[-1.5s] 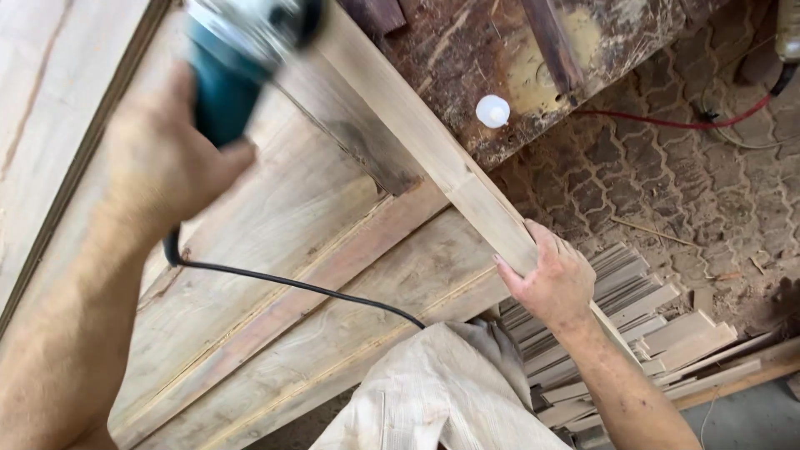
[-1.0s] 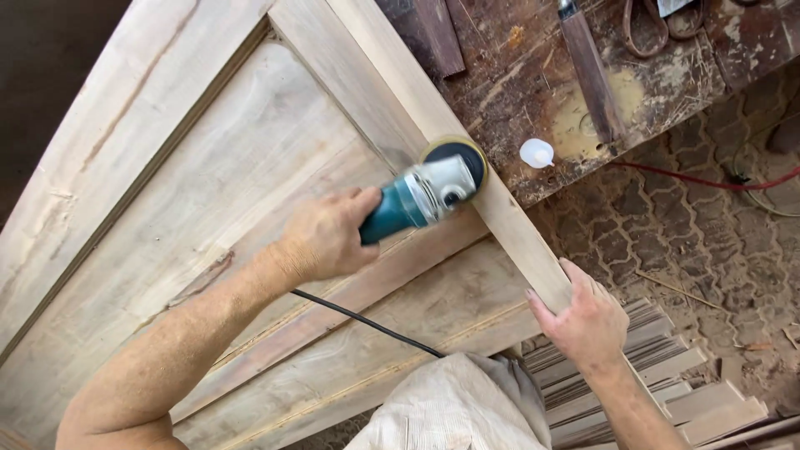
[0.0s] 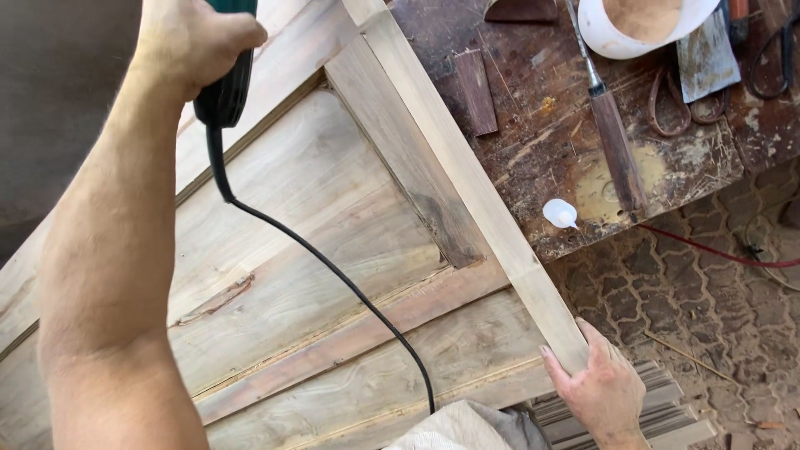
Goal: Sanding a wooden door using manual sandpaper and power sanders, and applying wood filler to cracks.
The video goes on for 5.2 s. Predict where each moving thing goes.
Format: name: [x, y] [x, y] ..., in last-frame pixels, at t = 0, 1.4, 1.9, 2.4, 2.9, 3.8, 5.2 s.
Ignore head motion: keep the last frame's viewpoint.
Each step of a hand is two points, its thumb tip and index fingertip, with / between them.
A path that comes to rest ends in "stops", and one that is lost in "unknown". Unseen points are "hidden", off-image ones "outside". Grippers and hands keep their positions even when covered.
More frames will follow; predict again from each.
teal angle grinder with sanding disc: [228, 44] [398, 177] [392, 116] [387, 91] [374, 85] [376, 81] [263, 27]
left hand: [259, 33]/[238, 25] [384, 242]/[365, 214] [377, 221]/[356, 194] [379, 190]/[357, 166] [358, 192]/[345, 161] [368, 188]/[350, 158] [231, 153]/[236, 109]
right hand: [549, 351]/[587, 321] [487, 334]/[500, 297] [365, 158]/[367, 117] [367, 128]/[370, 96] [352, 118]/[361, 101] [356, 113]/[365, 91] [191, 57]/[218, 22]

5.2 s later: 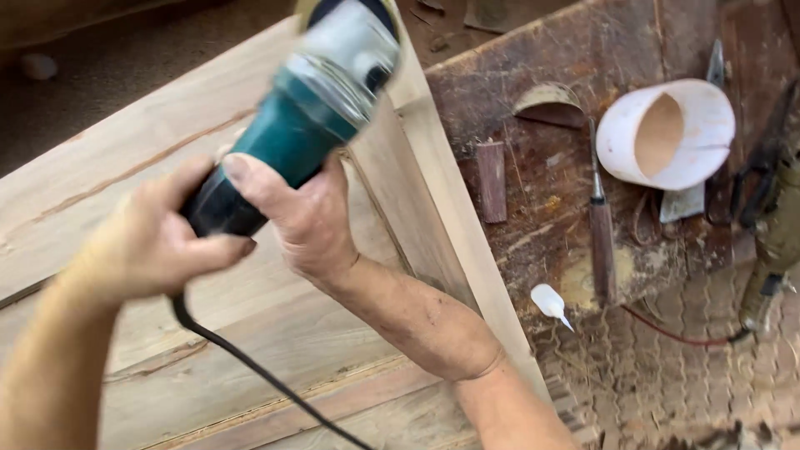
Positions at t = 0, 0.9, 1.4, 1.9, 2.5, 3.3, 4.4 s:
teal angle grinder with sanding disc: [310, 115] [310, 81] outside [347, 204] outside outside outside
left hand: [242, 249]/[246, 187] [251, 163]/[249, 159] [227, 94]/[234, 89] [316, 283]/[307, 264] outside outside outside
right hand: [236, 174]/[262, 114] [247, 115]/[278, 65] [208, 45]/[227, 19] [323, 262]/[336, 221] outside outside outside

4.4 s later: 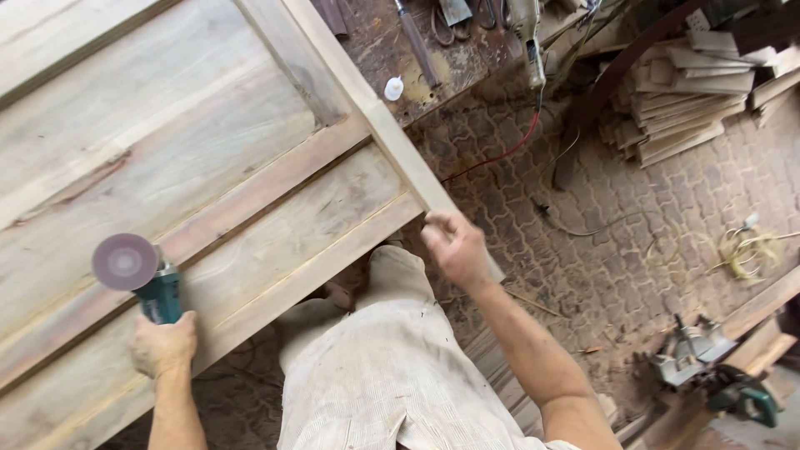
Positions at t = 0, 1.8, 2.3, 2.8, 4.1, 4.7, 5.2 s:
small white glue bottle: [394, 89] [411, 321] [430, 314] [416, 315] [456, 302] [451, 294] [431, 262]
pale blue rag scrap: [455, 10] hidden hidden hidden [523, 268] [527, 276] [533, 261]
left hand: [189, 315]/[157, 326] [419, 282]/[410, 283] [433, 269]/[427, 274] [425, 274]/[419, 278] [491, 298]/[476, 307] [485, 290]/[472, 302] [464, 252]/[450, 261]

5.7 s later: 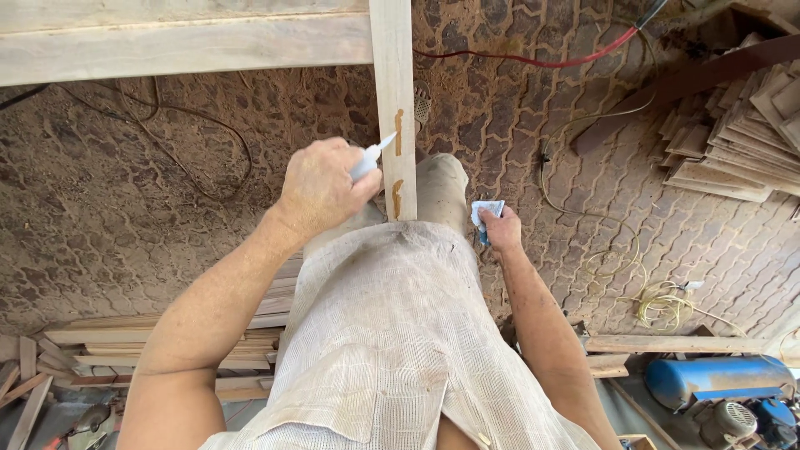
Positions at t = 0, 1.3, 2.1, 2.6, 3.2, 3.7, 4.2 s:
small white glue bottle: [365, 162] [351, 33] outside outside outside outside outside
pale blue rag scrap: [486, 214] [485, 213] [451, 228] [463, 204] [460, 131] [452, 99] outside
left hand: [378, 169]/[359, 171] [361, 45]/[340, 43] outside outside outside outside outside
right hand: [482, 208]/[488, 212] [478, 197]/[485, 206] [445, 214]/[449, 221] [454, 182]/[460, 192] [446, 71]/[464, 81] [431, 30]/[455, 38] outside

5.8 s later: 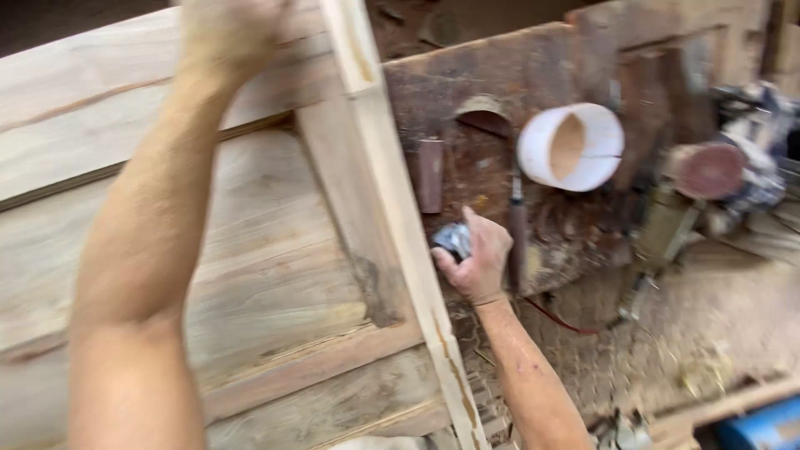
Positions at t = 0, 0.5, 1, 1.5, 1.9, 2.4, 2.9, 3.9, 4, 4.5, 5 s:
small white glue bottle: hidden [151, 19] [162, 37] [157, 27] [145, 9] [164, 9] [165, 5] [176, 11] stops
curved folded brown sandpaper: [484, 116] [484, 116] [484, 116] [473, 112] [397, 77] [358, 42] [351, 87] outside [339, 23] [371, 90] outside
right hand: [436, 248]/[469, 207] [556, 158]/[571, 147] [510, 129]/[509, 135] [465, 123]/[487, 91] [376, 75]/[395, 72] [344, 1]/[354, 3] [334, 43]/[365, 53] outside outside/[357, 10] [363, 60]/[386, 77] outside

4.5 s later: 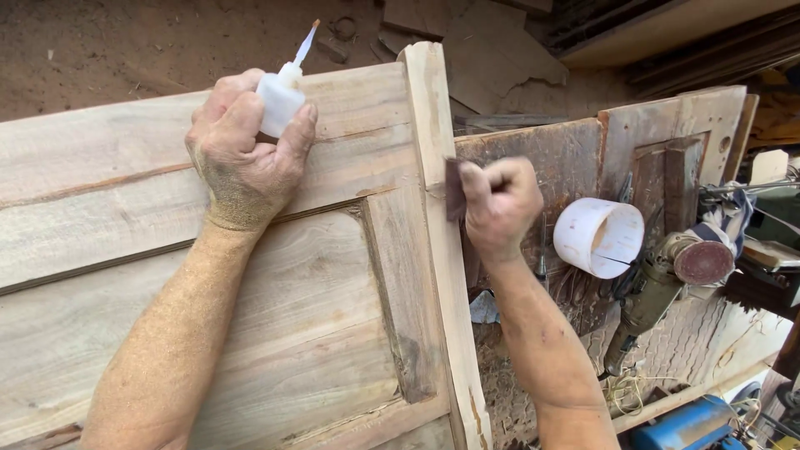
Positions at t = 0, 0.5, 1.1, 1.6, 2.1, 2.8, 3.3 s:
small white glue bottle: [279, 103] [279, 104] [298, 116] [397, 194] [402, 192] [395, 69] [386, 72]
curved folded brown sandpaper: [456, 188] [419, 62] [425, 151] [451, 306] [455, 305] stops
left hand: [309, 103]/[280, 113] [312, 102]/[284, 115] [327, 119]/[297, 133] [402, 214]/[379, 206] [405, 205]/[384, 199] [403, 79]/[378, 89] [399, 85]/[374, 91]
right hand: [467, 170]/[483, 185] [424, 26]/[423, 63] [428, 119]/[453, 137] [449, 302]/[464, 281] [451, 301]/[465, 281] [457, 300]/[470, 279] [458, 301]/[471, 279]

